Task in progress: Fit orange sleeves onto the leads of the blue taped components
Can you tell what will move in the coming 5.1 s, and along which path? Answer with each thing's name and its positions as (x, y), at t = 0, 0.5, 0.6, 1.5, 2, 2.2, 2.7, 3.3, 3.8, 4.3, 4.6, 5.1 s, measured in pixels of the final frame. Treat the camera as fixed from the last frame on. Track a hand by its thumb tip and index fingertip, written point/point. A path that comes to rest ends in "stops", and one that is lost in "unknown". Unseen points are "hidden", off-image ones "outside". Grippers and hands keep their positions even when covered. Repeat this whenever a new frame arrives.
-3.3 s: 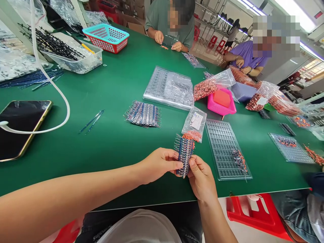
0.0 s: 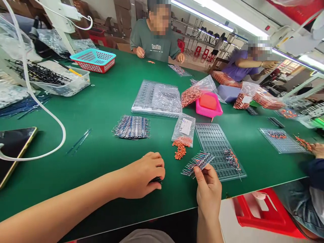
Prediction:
blue taped component strip: (198, 163) (188, 167) (185, 169) (168, 179) (166, 176) (166, 174) (166, 172) (170, 177) (174, 179) (174, 180) (174, 183) (176, 183)
blue taped component strip: (156, 180) (138, 156) stops
small orange sleeve: hidden hidden hidden hidden (180, 161) (181, 161) (179, 161) (184, 166) (188, 171) (190, 171) hidden hidden
left hand: (159, 185)/(159, 185) (161, 176)/(167, 163) (176, 180)/(176, 160) (179, 166)/(178, 162) (175, 160)/(175, 162) (174, 158)/(174, 160) (175, 157)/(174, 159) (179, 165)/(181, 165) (182, 172)/(184, 174) (181, 176)/(185, 177) (179, 184)/(187, 182) (177, 185)/(186, 184)
right hand: (196, 168)/(197, 163) (188, 171)/(188, 165) (185, 174)/(186, 166) (185, 164)/(181, 163) (185, 165)/(181, 163) (185, 165)/(181, 163) (183, 165)/(178, 162) (190, 167)/(188, 172) (190, 173)/(188, 174) (190, 175)/(189, 176) (190, 176)/(190, 176) (190, 171)/(189, 173)

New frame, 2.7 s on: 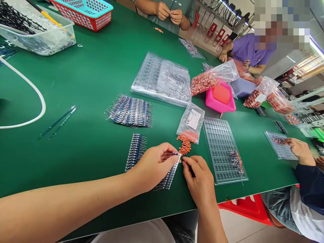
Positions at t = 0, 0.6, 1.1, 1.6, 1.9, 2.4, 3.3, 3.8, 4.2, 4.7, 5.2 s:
blue taped component strip: (170, 173) (175, 180) (180, 185) (180, 185) (180, 190) (183, 191) (181, 183) stops
small orange sleeve: (183, 159) (188, 166) (193, 173) (195, 173) hidden hidden (192, 168) (190, 167) (190, 167) (192, 174) (191, 173)
left hand: (181, 156)/(179, 158) (187, 168)/(188, 167) (191, 179)/(192, 179) (189, 182)/(193, 184) (185, 191)/(197, 192) (183, 193)/(196, 196) (186, 177)/(189, 178) (186, 171)/(190, 172) (187, 171)/(189, 172) (189, 171)/(188, 172) (189, 173)/(189, 175)
right hand: (186, 163)/(181, 159) (196, 169)/(193, 173) (195, 176)/(193, 176) (195, 177)/(195, 178) (195, 178)/(196, 179) (197, 175)/(195, 175) (194, 173)/(192, 169) (191, 172)/(190, 170) (191, 171)/(189, 169) (193, 175)/(194, 177) (193, 173)/(193, 176)

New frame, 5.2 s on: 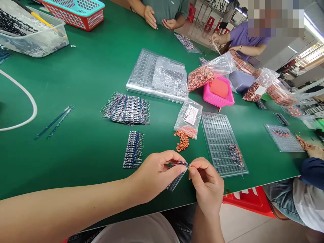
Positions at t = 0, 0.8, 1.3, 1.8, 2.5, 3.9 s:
blue taped component strip: (176, 175) (177, 178) (173, 187) (172, 190) (171, 190) (175, 186)
small orange sleeve: (189, 167) (189, 169) (188, 173) (187, 174) hidden hidden
left hand: (186, 167)/(186, 169) (187, 166)/(188, 172) (188, 169)/(188, 180) (186, 170)/(185, 182) (185, 173)/(185, 186) (187, 173)/(184, 183)
right hand: (190, 167)/(191, 169) (191, 167)/(191, 170) (190, 174)/(189, 173) (188, 175)/(188, 175) (187, 177)/(188, 176) (190, 173)/(189, 172)

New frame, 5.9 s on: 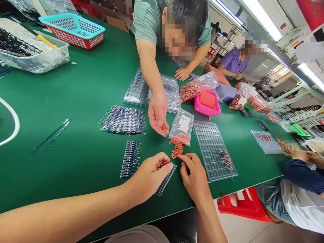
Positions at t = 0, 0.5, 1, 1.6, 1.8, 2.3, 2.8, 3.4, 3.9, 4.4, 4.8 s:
blue taped component strip: (165, 179) (168, 191) (167, 191) (167, 190) (167, 190) (172, 194) (175, 191) (172, 189) (172, 191) (172, 188) (173, 186)
small orange sleeve: (179, 156) (179, 161) (179, 162) (183, 166) (184, 168) (188, 172) (189, 173) hidden hidden hidden (186, 171)
left hand: (175, 162)/(170, 169) (180, 177)/(174, 182) (180, 177)/(174, 183) (180, 178)/(175, 183) (179, 176)/(174, 182) (183, 182)/(178, 185) (183, 181)/(178, 186) (180, 188)/(183, 192) (177, 190)/(184, 193) (178, 189)/(182, 190) (180, 180)/(180, 185)
right hand: (185, 163)/(177, 157) (186, 164)/(180, 161) (187, 163)/(184, 160) (182, 163)/(178, 166) (182, 163)/(179, 166) (190, 176)/(189, 177) (188, 177)/(189, 177) (187, 177)/(187, 180) (188, 175)/(185, 178) (187, 176)/(186, 176) (187, 177)/(186, 174)

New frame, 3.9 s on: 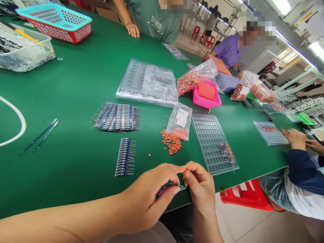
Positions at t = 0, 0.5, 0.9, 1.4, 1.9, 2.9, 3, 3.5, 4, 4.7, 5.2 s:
blue taped component strip: (168, 188) (167, 186) (169, 183) (169, 184) (169, 182) (169, 184) (168, 185) (166, 192) (164, 195) (165, 195) (168, 191)
small orange sleeve: hidden hidden (183, 167) (184, 168) (183, 172) (183, 174) (182, 173) (181, 177) (180, 182) stops
left hand: (173, 187)/(180, 190) (174, 186)/(178, 187) (175, 177)/(176, 182) (176, 178)/(176, 183) (178, 170)/(176, 174) (178, 174)/(175, 178) (178, 174)/(175, 178) (179, 175)/(176, 181) (178, 179)/(174, 187) (179, 182)/(174, 190) (178, 182)/(174, 192)
right hand: (185, 171)/(183, 174) (184, 172)/(184, 172) (184, 173)/(183, 170) (185, 173)/(183, 171) (184, 174)/(184, 176) (182, 175)/(183, 175) (182, 175)/(183, 175) (182, 179)/(181, 179) (180, 186)/(180, 181) stops

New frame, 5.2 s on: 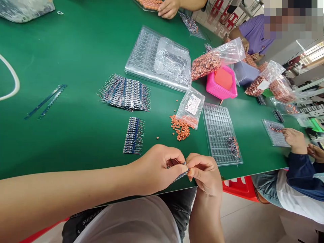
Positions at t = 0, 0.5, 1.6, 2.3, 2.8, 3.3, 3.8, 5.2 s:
blue taped component strip: (177, 175) (176, 173) (172, 178) (170, 183) (174, 174) (177, 168) (177, 180) (170, 162)
left hand: (187, 168)/(182, 177) (189, 164)/(186, 171) (187, 163)/(184, 166) (190, 166)/(185, 170) (189, 160)/(185, 164) (188, 162)/(186, 163) (194, 170)/(186, 177) (184, 149)/(178, 151)
right hand: (188, 172)/(188, 168) (192, 166)/(190, 164) (189, 166)/(188, 164) (189, 167)/(186, 166) (191, 163)/(187, 161) (192, 162)/(189, 161) (193, 166)/(188, 167) (186, 144)/(182, 139)

